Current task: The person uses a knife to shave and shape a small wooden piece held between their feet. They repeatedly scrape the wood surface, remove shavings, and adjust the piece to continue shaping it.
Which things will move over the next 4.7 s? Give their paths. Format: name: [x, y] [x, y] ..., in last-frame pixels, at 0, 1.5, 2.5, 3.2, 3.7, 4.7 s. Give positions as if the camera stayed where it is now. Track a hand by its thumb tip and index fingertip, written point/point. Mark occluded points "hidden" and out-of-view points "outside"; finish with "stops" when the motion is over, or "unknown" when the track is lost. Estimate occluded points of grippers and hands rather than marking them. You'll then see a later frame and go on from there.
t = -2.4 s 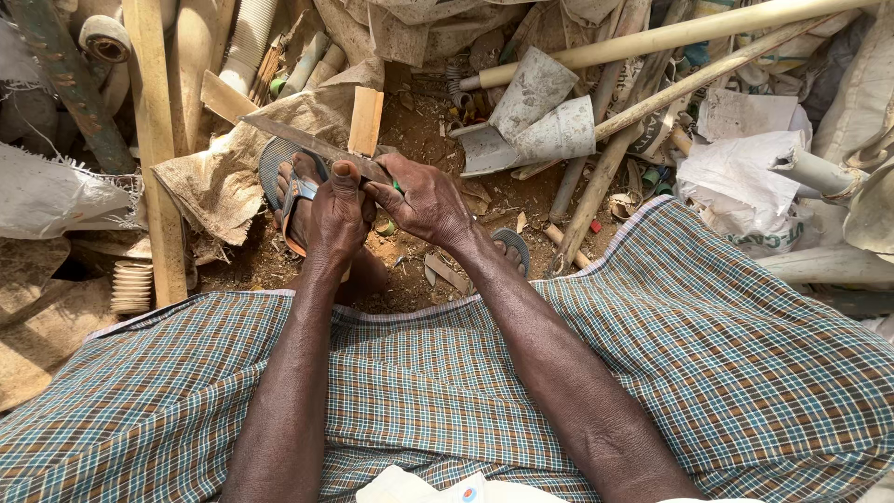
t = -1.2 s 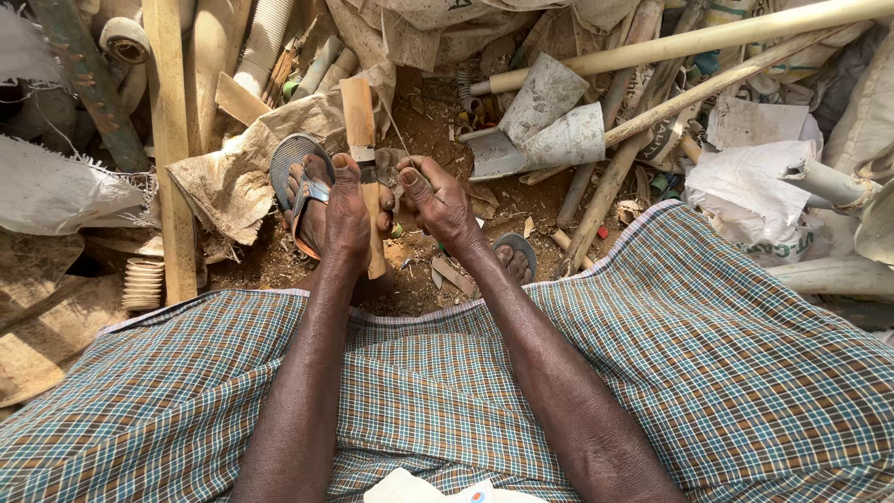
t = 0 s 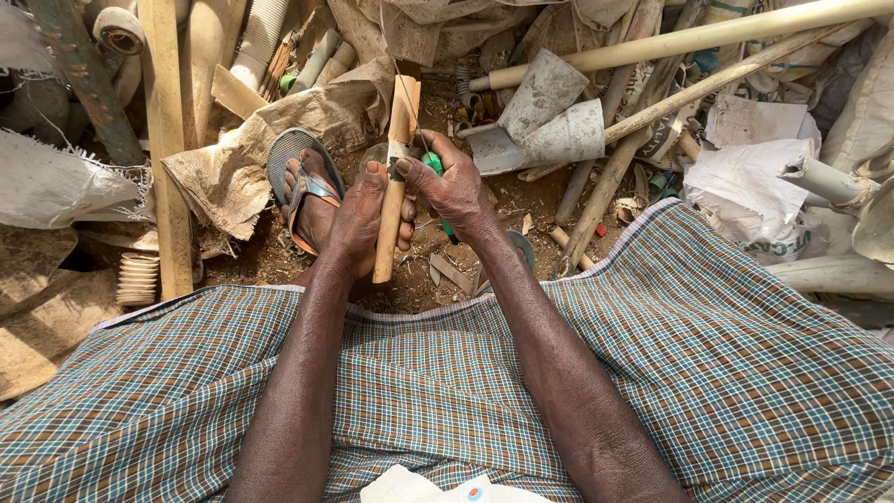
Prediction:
green-handled knife: [425, 148] [381, 189] [429, 130] [378, 183] [380, 191] [384, 185]
tan wooden piece with black and white band: [395, 173] [374, 172] [378, 192] [363, 172] stops
left hand: [369, 163]/[402, 186] [343, 171]/[380, 209] [349, 185]/[384, 204] [319, 170]/[375, 199] [320, 172]/[373, 200] [330, 176]/[366, 202]
right hand: [404, 161]/[410, 139] [380, 206]/[395, 196] [426, 145]/[437, 142] [383, 209]/[396, 198] [379, 213]/[388, 199] [393, 208]/[408, 195]

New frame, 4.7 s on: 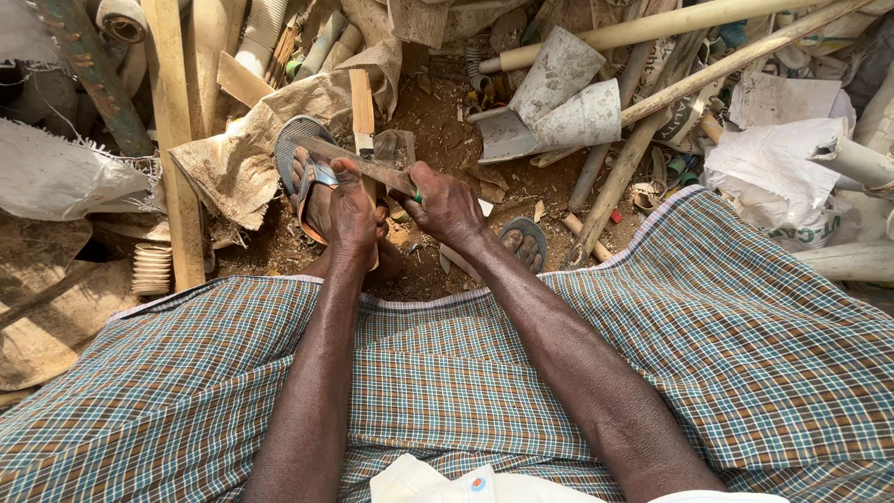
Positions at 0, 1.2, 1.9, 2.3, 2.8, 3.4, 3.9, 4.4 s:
green-handled knife: [388, 177] [392, 137] [389, 145] [405, 133] [467, 125] [418, 145] [410, 147] [392, 169]
tan wooden piece with black and white band: [366, 162] [375, 158] [389, 165] [393, 166] [364, 159] [376, 162] stops
left hand: [334, 169]/[371, 195] [335, 156]/[393, 175] [369, 163]/[403, 189] [381, 169]/[397, 173] [355, 163]/[381, 178] [355, 158]/[386, 174] [342, 157]/[390, 184] [333, 162]/[389, 191]
right hand: [398, 201]/[413, 188] [390, 165]/[394, 155] [389, 164]/[395, 144] [400, 157]/[402, 148] [433, 150]/[437, 136] [423, 166]/[420, 159] [407, 168]/[409, 163] [408, 194]/[407, 188]

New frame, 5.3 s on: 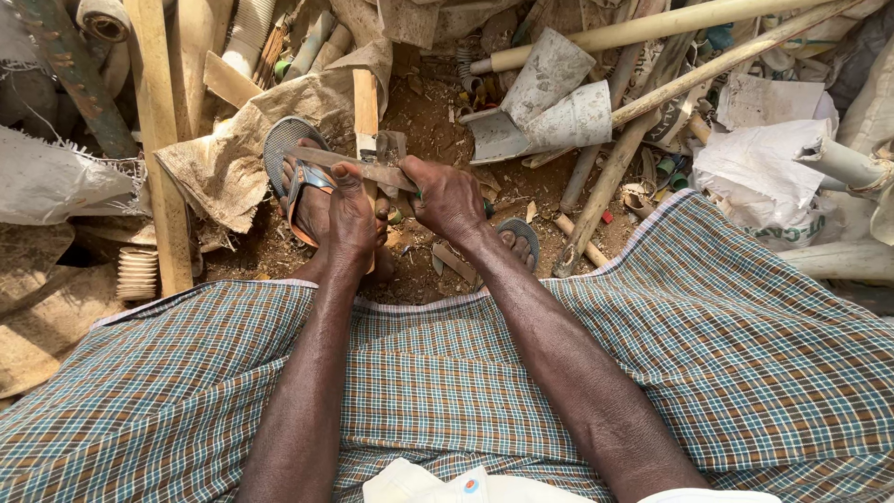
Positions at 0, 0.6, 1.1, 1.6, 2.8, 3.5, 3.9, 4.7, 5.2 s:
green-handled knife: [390, 176] [389, 195] [388, 184] [389, 186] [401, 174] [390, 181] stops
right hand: [398, 191]/[409, 177] [394, 205]/[393, 205] [405, 210]/[397, 196] [413, 206]/[411, 193] [405, 196]/[408, 193] [414, 206]/[406, 177] [419, 209]/[406, 180] [411, 203]/[403, 194] [415, 203]/[412, 190]

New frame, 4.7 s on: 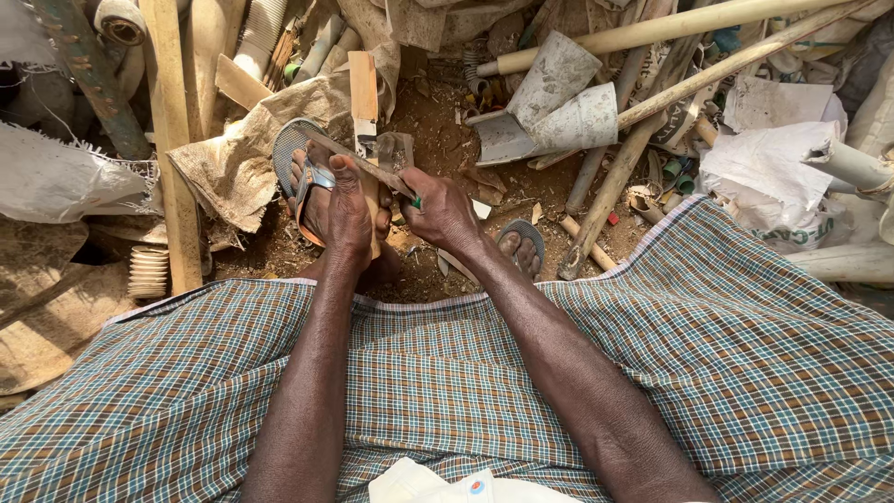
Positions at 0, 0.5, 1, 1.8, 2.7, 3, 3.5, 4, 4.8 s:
green-handled knife: [391, 180] [392, 184] [413, 177] [404, 180] [399, 194] [406, 175] [414, 178] [435, 170] [402, 207]
tan wooden piece with black and white band: [366, 152] [369, 161] [381, 169] [381, 169] [354, 164] [344, 156] [327, 157] [336, 168] [369, 177]
left hand: [333, 160]/[377, 182] [339, 168]/[381, 189] [360, 176]/[393, 207] [356, 174]/[386, 209] [338, 173]/[376, 188] [329, 173]/[367, 181] [288, 159]/[339, 155] [284, 131]/[291, 128] [330, 146]/[334, 151]
right hand: [414, 199]/[406, 190] [418, 199]/[415, 186] [443, 173]/[436, 169] [432, 190]/[427, 186] [398, 198]/[396, 191] [387, 207]/[390, 193] [393, 209]/[394, 203] [424, 197]/[425, 188] [392, 216]/[398, 192]

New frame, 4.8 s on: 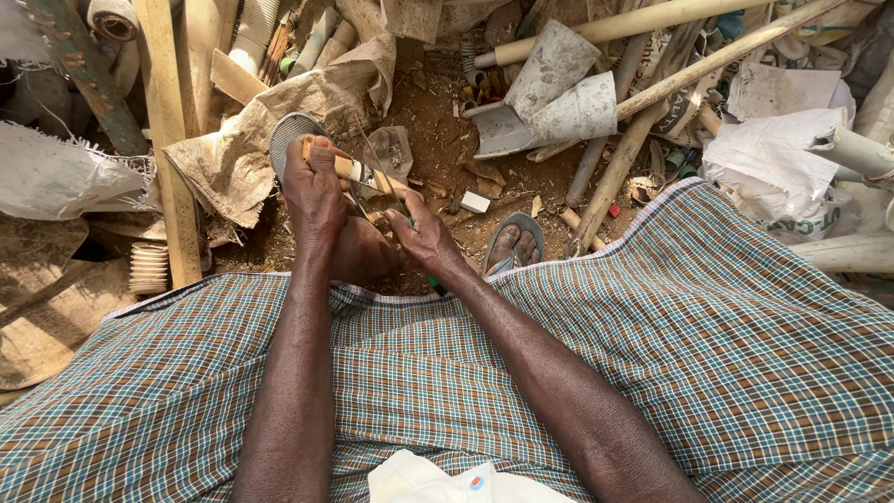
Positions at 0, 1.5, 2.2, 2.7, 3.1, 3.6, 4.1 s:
right hand: [388, 212]/[393, 188] [392, 228]/[388, 225] [403, 221]/[395, 221] [397, 226]/[395, 237] [405, 235]/[396, 215] [395, 217]/[392, 224] [399, 225]/[396, 225]

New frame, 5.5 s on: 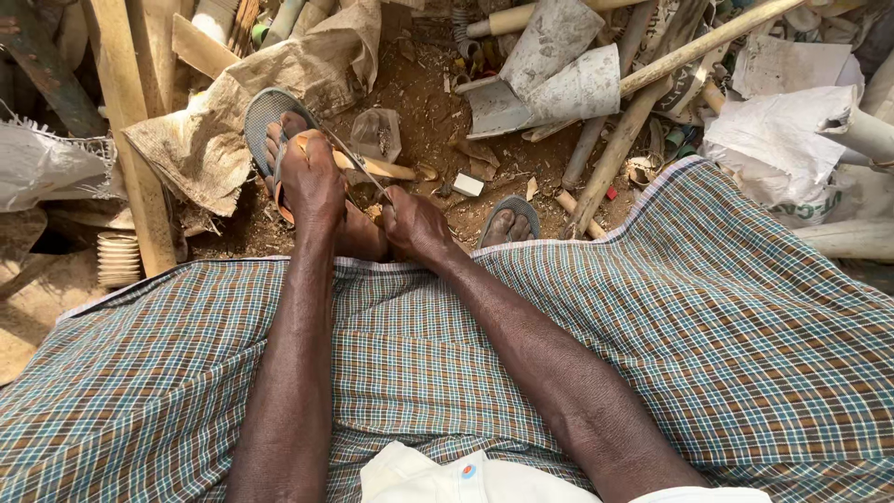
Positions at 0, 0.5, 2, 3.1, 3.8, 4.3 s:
green-handled knife: [380, 189] [400, 176] [388, 177] [471, 206] stops
tan wooden piece with black and white band: [353, 162] [357, 167] [363, 162] [327, 180] [336, 176] [318, 187]
left hand: [315, 143]/[330, 153] [322, 151]/[334, 156] [361, 135]/[362, 141] [211, 55]/[261, 49] [326, 69]/[296, 67] [337, 76]/[323, 61]
right hand: [392, 211]/[393, 208] [406, 185]/[405, 184] [378, 176]/[402, 186] [347, 192]/[372, 206] [347, 189]/[371, 208] [360, 192]/[385, 206]

